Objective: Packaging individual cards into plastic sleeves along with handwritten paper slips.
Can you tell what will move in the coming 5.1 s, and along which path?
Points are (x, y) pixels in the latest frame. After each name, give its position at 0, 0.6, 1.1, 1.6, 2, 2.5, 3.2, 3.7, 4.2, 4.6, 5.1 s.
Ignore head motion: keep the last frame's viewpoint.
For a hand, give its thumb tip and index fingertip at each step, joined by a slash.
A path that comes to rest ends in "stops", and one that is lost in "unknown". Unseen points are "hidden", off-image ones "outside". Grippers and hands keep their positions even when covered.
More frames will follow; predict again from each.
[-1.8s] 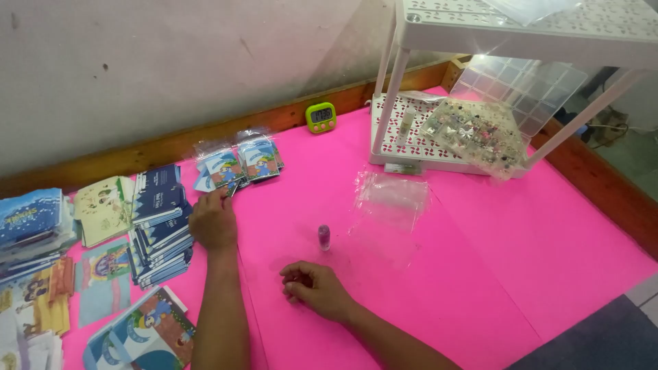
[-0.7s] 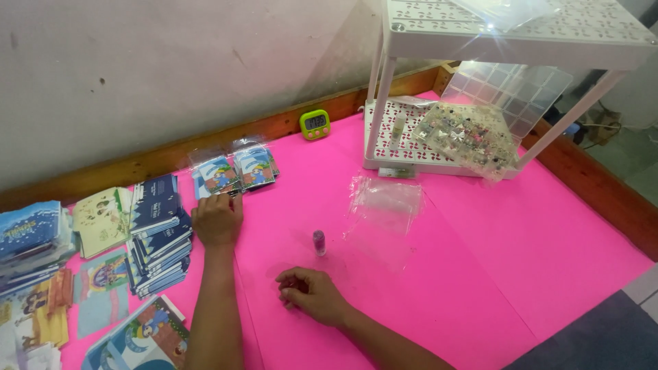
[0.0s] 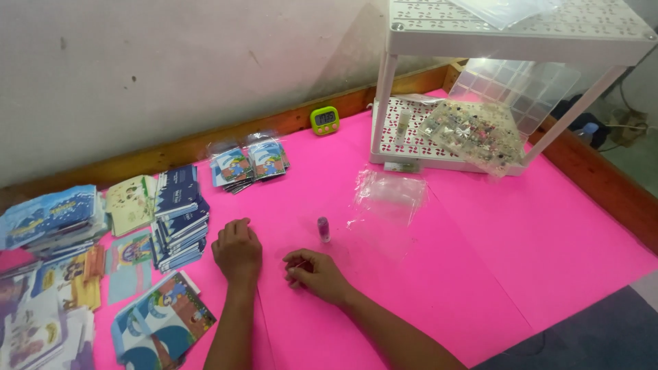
blue cartoon card with white back: (167, 319) (174, 317) (260, 275) (277, 286) (281, 284) (281, 282) (291, 281) (282, 271) (287, 270) stops
purple glue stick: (324, 229) (324, 229) (324, 229) (324, 229) (324, 229) (324, 229) (316, 228) (323, 232) (314, 236) (304, 241) (283, 237)
left hand: (247, 230)/(246, 222) (206, 284)/(204, 270) (242, 271)/(222, 243) (263, 267)/(258, 250) (265, 264)/(270, 250) (265, 258)/(268, 246) (292, 274)/(295, 271) (301, 281)/(309, 271) (300, 283)/(300, 276) (301, 284)/(288, 282) (301, 284)/(287, 288)
right hand: (292, 272)/(284, 262) (291, 274)/(283, 264) (292, 265)/(294, 236) (300, 264)/(298, 255) (304, 268)/(298, 264) (324, 243)/(331, 223) (319, 241)/(319, 225) (325, 233)/(332, 215) (312, 239)/(318, 225) (303, 248)/(306, 228) (280, 242)/(276, 224)

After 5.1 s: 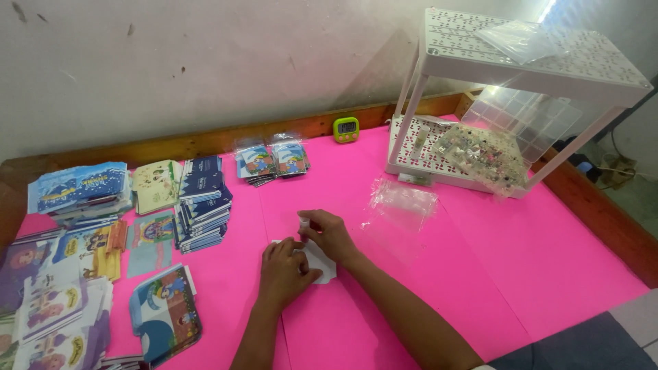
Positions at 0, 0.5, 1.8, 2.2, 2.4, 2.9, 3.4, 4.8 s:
purple glue stick: (304, 228) (316, 228) (337, 258) (351, 270) (347, 249) (351, 216) stops
left hand: (316, 274)/(304, 276) (317, 273)/(304, 276) (317, 274)/(303, 277) (304, 257)/(305, 245) (302, 257)/(306, 229) (314, 255)/(316, 240) (308, 258)/(323, 236) (295, 255)/(286, 235)
right hand: (302, 232)/(300, 214) (315, 232)/(309, 215) (334, 267)/(332, 250) (356, 275)/(353, 247) (355, 257)/(352, 251) (344, 227)/(348, 214) (347, 238)/(348, 241) (329, 275)/(327, 250)

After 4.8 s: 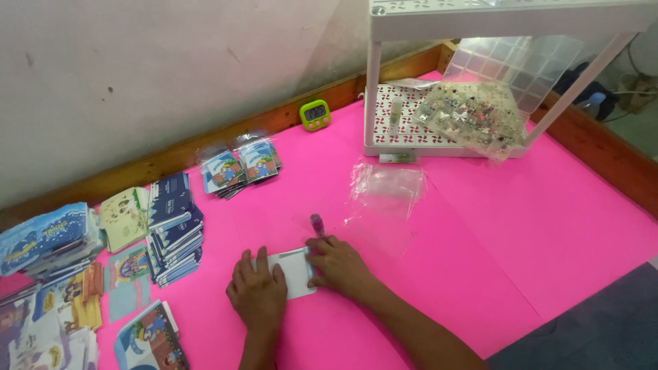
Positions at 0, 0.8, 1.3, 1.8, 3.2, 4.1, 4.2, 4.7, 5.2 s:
blue cartoon card with white back: (288, 274) (298, 273) (302, 272) (307, 271) (301, 274) (292, 270) (290, 270) (289, 271) (283, 271)
clear plastic sleeve: (375, 225) (375, 225) (375, 225) (375, 225) (375, 225) (375, 225) (375, 225) (381, 224) (335, 262)
left hand: (275, 269)/(261, 249) (267, 266)/(256, 243) (294, 265)/(293, 251) (304, 270)/(299, 252) (292, 271)/(283, 252) (273, 271)/(271, 245) (277, 274)/(270, 244) (275, 272)/(277, 260) (265, 273)/(276, 261)
right hand: (313, 285)/(308, 258) (313, 284)/(304, 237) (314, 282)/(304, 239) (321, 264)/(309, 253) (314, 275)/(306, 253) (309, 272)/(307, 267) (308, 269)/(303, 267) (354, 223)/(362, 219) (322, 262)/(329, 261)

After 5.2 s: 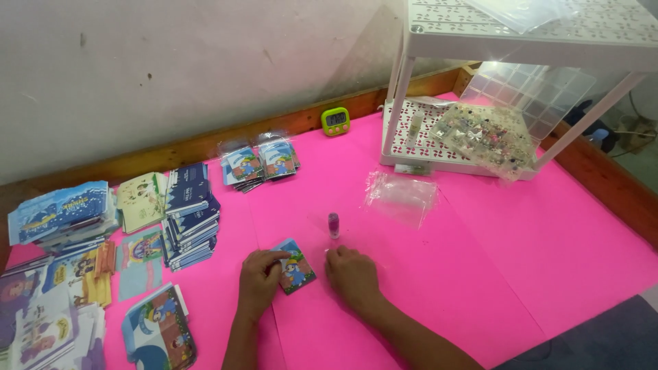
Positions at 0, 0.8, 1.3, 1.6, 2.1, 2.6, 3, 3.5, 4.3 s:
blue cartoon card with white back: (293, 266) (280, 263) (287, 267) (291, 268) (292, 261) (284, 267) (288, 277) (288, 288) (278, 242)
clear plastic sleeve: (344, 262) (284, 279) (294, 286) (298, 286) (309, 264) (310, 269) (315, 279) (322, 283) (324, 283)
left hand: (275, 267)/(287, 256) (263, 254)/(276, 257) (285, 265)/(283, 262) (289, 269)/(288, 266) (289, 267)/(291, 257) (277, 266)/(278, 266) (289, 276)/(285, 277) (287, 281)/(281, 282) (266, 258)/(262, 238)
right hand: (332, 261)/(338, 260) (298, 290)/(300, 290) (303, 275)/(302, 254) (308, 275)/(309, 238) (320, 258)/(319, 253) (332, 252)/(307, 249) (318, 256)/(306, 264) (325, 249)/(313, 287) (315, 273)/(313, 267)

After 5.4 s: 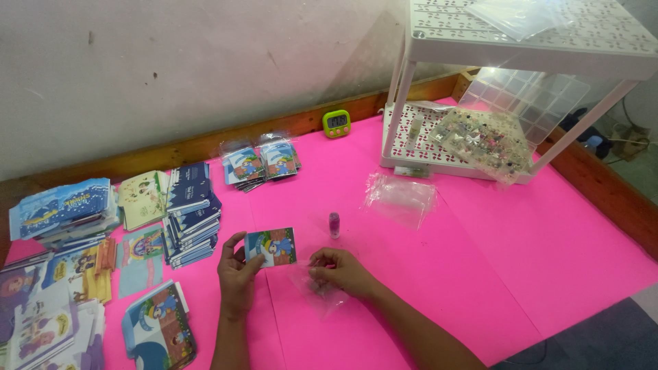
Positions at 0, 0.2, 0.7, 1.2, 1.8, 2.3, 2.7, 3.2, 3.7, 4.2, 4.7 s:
blue cartoon card with white back: (270, 248) (272, 248) (273, 244) (278, 250) (286, 264) (291, 272) (299, 258) (307, 267) (309, 269) (303, 264) (301, 267)
clear plastic sleeve: (321, 289) (322, 290) (325, 286) (325, 290) (324, 287) (326, 287) (322, 282) (321, 282) (319, 279) (308, 275) (305, 273)
left hand: (260, 261)/(245, 233) (263, 260)/(247, 233) (265, 258)/(246, 233) (269, 262)/(254, 234) (271, 269)/(269, 242) (276, 264)/(279, 255) (278, 258)/(278, 242) (284, 262)/(285, 252) (283, 262)/(289, 254) (281, 261)/(283, 243) (283, 261)/(282, 253)
right hand: (313, 273)/(309, 266) (312, 277)/(308, 271) (315, 269)/(309, 256) (315, 272)/(311, 259) (314, 269)/(311, 248) (314, 273)/(309, 259) (318, 257)/(317, 244) (317, 267)/(315, 239) (318, 275)/(312, 242) (318, 276)/(309, 251) (318, 278)/(307, 256)

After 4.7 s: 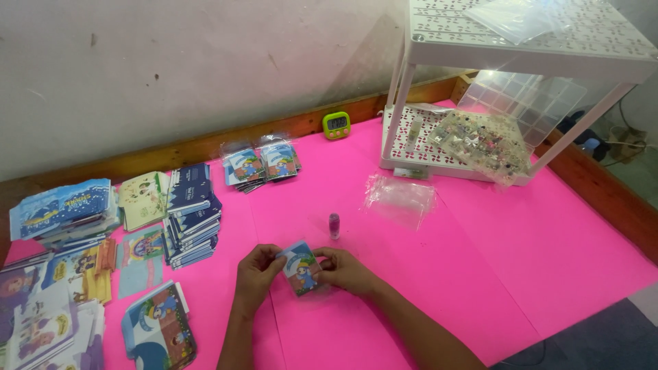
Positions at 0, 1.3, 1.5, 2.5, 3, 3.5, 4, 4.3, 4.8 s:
blue cartoon card with white back: (301, 267) (306, 281) (308, 284) (302, 271) (302, 272) (302, 272) (305, 259) (274, 237) (229, 170)
clear plastic sleeve: (305, 273) (303, 277) (306, 279) (301, 268) (301, 269) (301, 269) (305, 254) (272, 234) (227, 166)
left hand: (282, 261)/(282, 254) (289, 269)/(287, 263) (289, 269)/(291, 264) (283, 263)/(286, 253) (284, 265)/(286, 250) (285, 264)/(289, 249) (290, 269)/(282, 238) (264, 252)/(248, 235) (211, 181)/(176, 168)
right hand: (318, 278)/(307, 257) (314, 288)/(304, 271) (315, 288)/(305, 275) (317, 278)/(307, 269) (315, 277)/(306, 270) (314, 277)/(307, 271) (314, 269)/(306, 256) (309, 270)/(306, 246) (309, 277)/(299, 264)

